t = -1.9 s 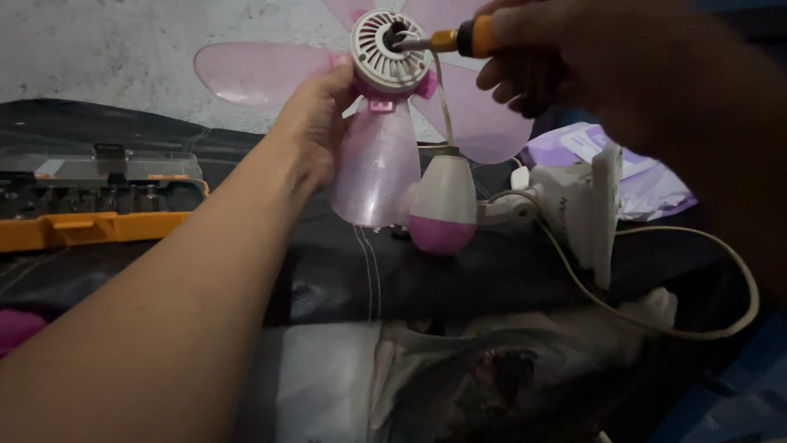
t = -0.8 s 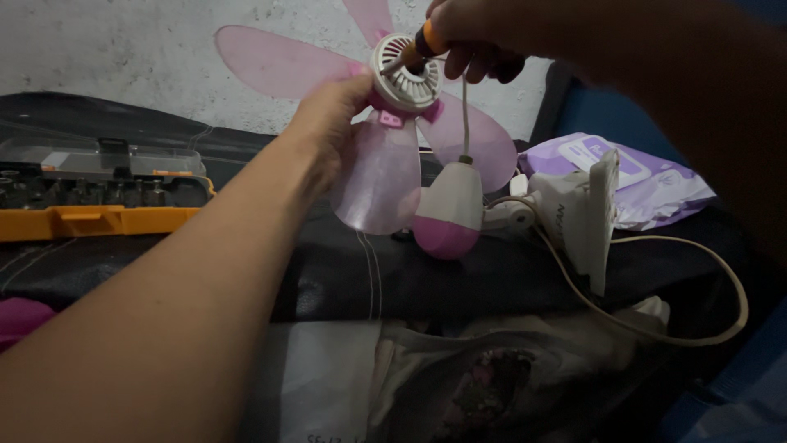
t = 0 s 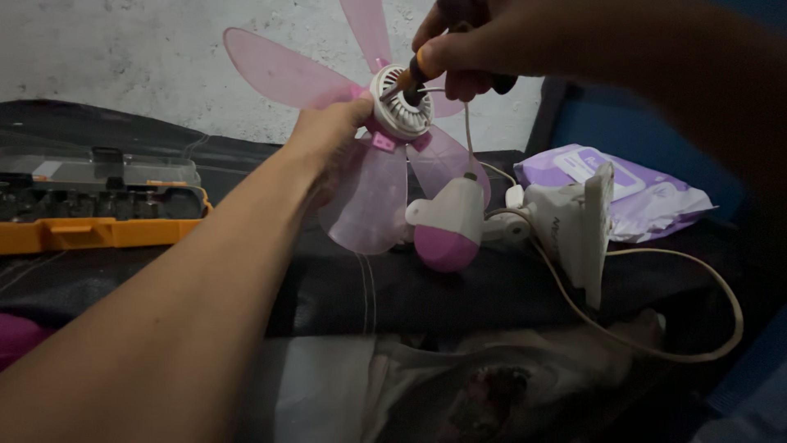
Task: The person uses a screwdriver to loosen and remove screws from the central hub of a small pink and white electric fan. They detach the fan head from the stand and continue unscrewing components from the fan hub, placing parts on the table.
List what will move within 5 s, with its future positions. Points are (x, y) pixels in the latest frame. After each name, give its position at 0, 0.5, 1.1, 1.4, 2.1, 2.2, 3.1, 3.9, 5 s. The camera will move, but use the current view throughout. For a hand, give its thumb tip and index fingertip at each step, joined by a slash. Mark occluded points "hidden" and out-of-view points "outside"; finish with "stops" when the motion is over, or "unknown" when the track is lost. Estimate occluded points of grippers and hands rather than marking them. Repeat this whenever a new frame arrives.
orange and black screwdriver: (424, 64) (424, 71) (429, 73) (430, 69) (429, 72) (429, 74) (419, 85) (421, 64) (416, 60)
right hand: (418, 66)/(418, 55) (431, 78)/(409, 63) (433, 54)/(430, 77) (432, 81)/(411, 69) (412, 65)/(414, 101) (443, 57)/(443, 72) (438, 90)/(423, 81) (417, 55)/(425, 78) (417, 48)/(423, 55)

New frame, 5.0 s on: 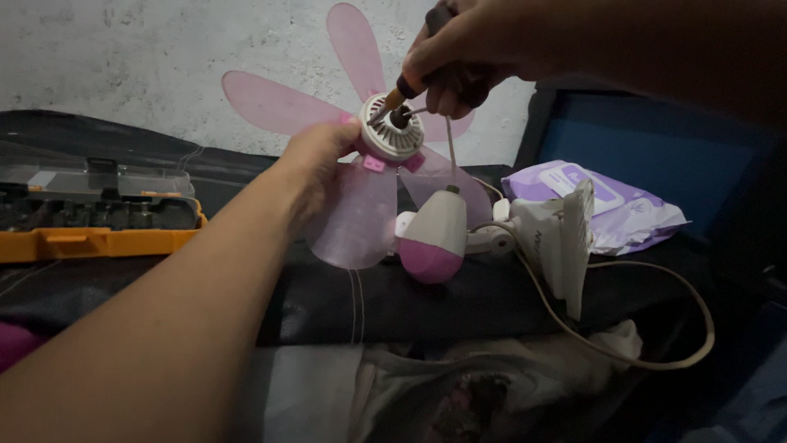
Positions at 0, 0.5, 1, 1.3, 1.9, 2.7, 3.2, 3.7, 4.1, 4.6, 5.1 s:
pink and white electric fan: (390, 129) (392, 134) (391, 134) (390, 130) (389, 133) (389, 131) (386, 103) (401, 86) (404, 92) (408, 123) (403, 125)
orange and black screwdriver: (412, 82) (413, 85) (412, 85) (414, 83) (414, 88) (414, 95) (479, 67) (501, 33) (487, 28) (474, 68) (468, 71)
metal screwdriver bit: (371, 122) (374, 127) (375, 120) (374, 118) (374, 123) (373, 119) (397, 68) (427, 48) (421, 52) (426, 92) (423, 93)
left hand: (359, 119)/(372, 134) (364, 127)/(370, 139) (361, 124)/(371, 128) (361, 119)/(369, 126) (364, 124)/(368, 139) (359, 118)/(367, 124) (346, 102)/(372, 111) (359, 78)/(386, 91) (371, 94)/(386, 94) (394, 106)/(404, 132) (415, 102)/(426, 135)
right hand: (413, 72)/(419, 78) (412, 71)/(419, 82) (405, 74)/(416, 86) (408, 73)/(416, 82) (414, 74)/(418, 74) (446, 106)/(419, 95) (488, 50)/(481, 67) (517, 2)/(518, 34) outside/(496, 24) (474, 53)/(477, 60) (467, 48)/(468, 68)

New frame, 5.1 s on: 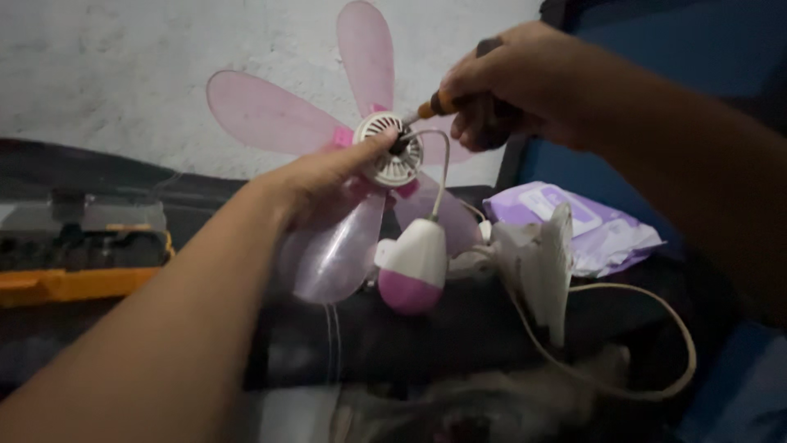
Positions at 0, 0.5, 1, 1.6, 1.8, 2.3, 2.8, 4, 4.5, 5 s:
pink and white electric fan: (386, 151) (389, 136) (388, 142) (384, 144) (385, 144) (389, 145) (385, 147) (321, 214) stops
orange and black screwdriver: (446, 101) (455, 108) (453, 100) (452, 94) (462, 101) (467, 86) (460, 89) (344, 145) (290, 187) (250, 222)
metal screwdriver bit: (405, 123) hidden hidden hidden hidden (416, 113) (409, 116) (252, 110) (135, 167) (3, 232)
left hand: (396, 130)/(409, 160) (398, 119)/(409, 126) (401, 128)/(397, 117) (399, 125)/(386, 118) (400, 129)/(387, 122) (404, 129)/(392, 113) (403, 131)/(388, 123) (255, 114)/(279, 127) (185, 158)/(194, 172) (5, 209)/outside
right hand: (445, 81)/(447, 97) (433, 96)/(433, 113) (446, 97)/(437, 112) (437, 111)/(441, 106) (461, 136)/(428, 110) (464, 69)/(459, 98) (443, 103)/(439, 103) (348, 118)/(332, 135) (306, 166)/(303, 185) (254, 203)/(240, 206)

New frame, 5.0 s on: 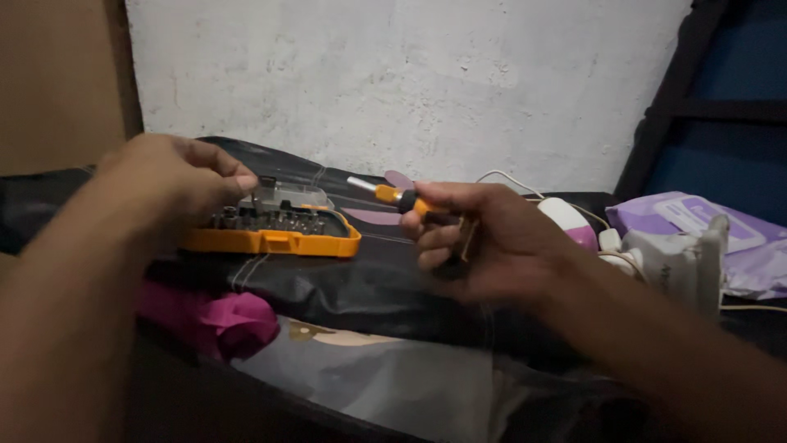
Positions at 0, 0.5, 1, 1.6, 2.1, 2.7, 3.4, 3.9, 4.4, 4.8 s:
orange and black screwdriver: (421, 204) (393, 217) (394, 218) (390, 219) (390, 223) (390, 226) (391, 227) (393, 228) (393, 226) (382, 219)
left hand: (258, 183)/(245, 182) (249, 205)/(243, 196) (260, 205)/(257, 203) (278, 205)/(279, 201) (298, 238)/(298, 214) (296, 236)/(289, 216) (299, 233)/(285, 219) (304, 225)/(289, 216) (248, 184)/(267, 179) (256, 217)/(264, 204)
right hand: (428, 188)/(412, 190) (393, 199)/(387, 209) (392, 199)/(380, 209) (387, 200)/(377, 209) (387, 204)/(382, 212) (386, 208)/(379, 216) (389, 207)/(379, 217) (391, 209)/(381, 219) (393, 208)/(388, 217) (383, 203)/(380, 212)

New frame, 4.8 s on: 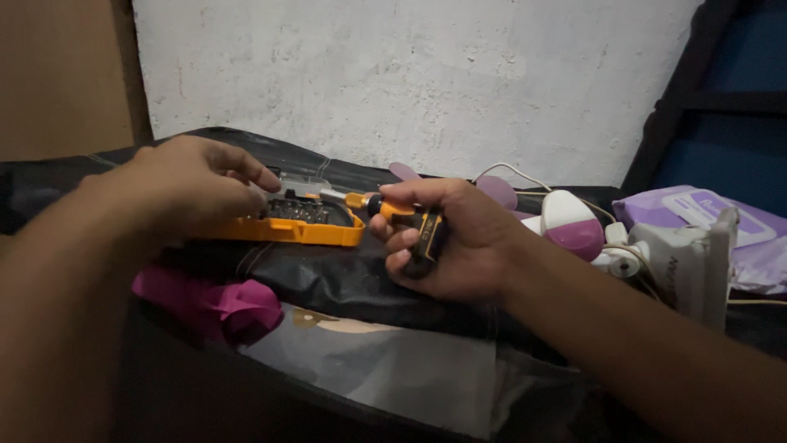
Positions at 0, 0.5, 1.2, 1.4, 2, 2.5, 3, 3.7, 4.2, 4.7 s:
orange and black screwdriver: (389, 208) (374, 190) (366, 187) (367, 188) (366, 191) stops
left hand: (261, 206)/(269, 193) (256, 203)/(256, 186) (271, 208)/(268, 207) (277, 218)/(268, 213) (272, 209)/(260, 191) (283, 209)/(271, 194) (244, 190)/(245, 192) (265, 213)/(261, 205) (272, 209)/(269, 206) (288, 217)/(282, 214)
right hand: (389, 191)/(386, 201) (372, 174)/(374, 182) (362, 169)/(363, 181) (364, 171)/(359, 182) (362, 173)/(364, 182) (361, 174)/(364, 182) (358, 174)/(361, 182) (354, 174)/(356, 184) (351, 173)/(356, 182) (357, 177)/(360, 183)

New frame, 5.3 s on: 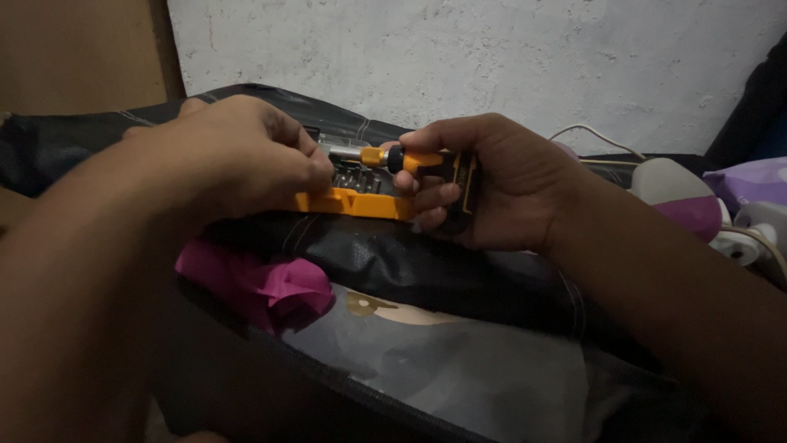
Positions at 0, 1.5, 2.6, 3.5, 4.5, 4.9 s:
orange and black screwdriver: (416, 160) (614, 116) (696, 181) (676, 175) (562, 112) (517, 129)
metal screwdriver bit: hidden (459, 58) (561, 138) (584, 142) (493, 88) (447, 106)
left hand: (323, 181)/(308, 175) (446, 49)/(456, 36) (551, 130)/(540, 126) (510, 137)/(512, 150) (351, 160)/(335, 164) (378, 166)/(354, 167)
right hand: (409, 137)/(418, 146) (626, 83)/(576, 102) (710, 159)/(640, 170) (686, 151)/(661, 171) (569, 81)/(551, 96) (519, 98)/(509, 113)

